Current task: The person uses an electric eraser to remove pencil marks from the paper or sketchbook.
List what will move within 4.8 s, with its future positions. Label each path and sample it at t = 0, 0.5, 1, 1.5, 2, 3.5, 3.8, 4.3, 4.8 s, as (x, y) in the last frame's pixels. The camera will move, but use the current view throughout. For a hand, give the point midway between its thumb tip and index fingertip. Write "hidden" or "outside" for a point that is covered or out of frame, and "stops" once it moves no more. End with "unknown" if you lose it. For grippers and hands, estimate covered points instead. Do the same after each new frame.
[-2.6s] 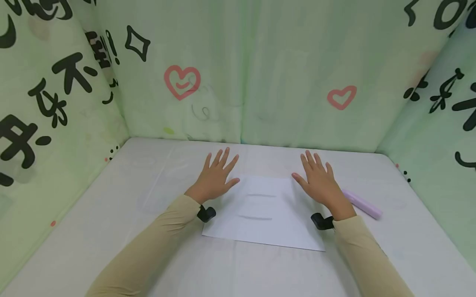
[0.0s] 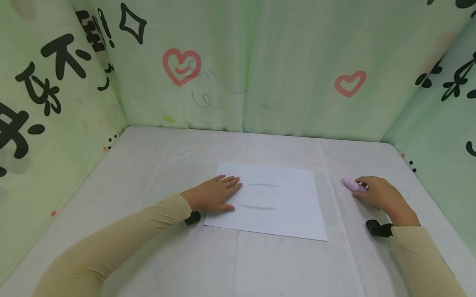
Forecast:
purple electric eraser: (355, 186) (354, 183) (334, 171) (323, 171) (309, 171) (290, 182) stops
right hand: (358, 188) (355, 184) (337, 172) (330, 173) (318, 170) (302, 181) stops

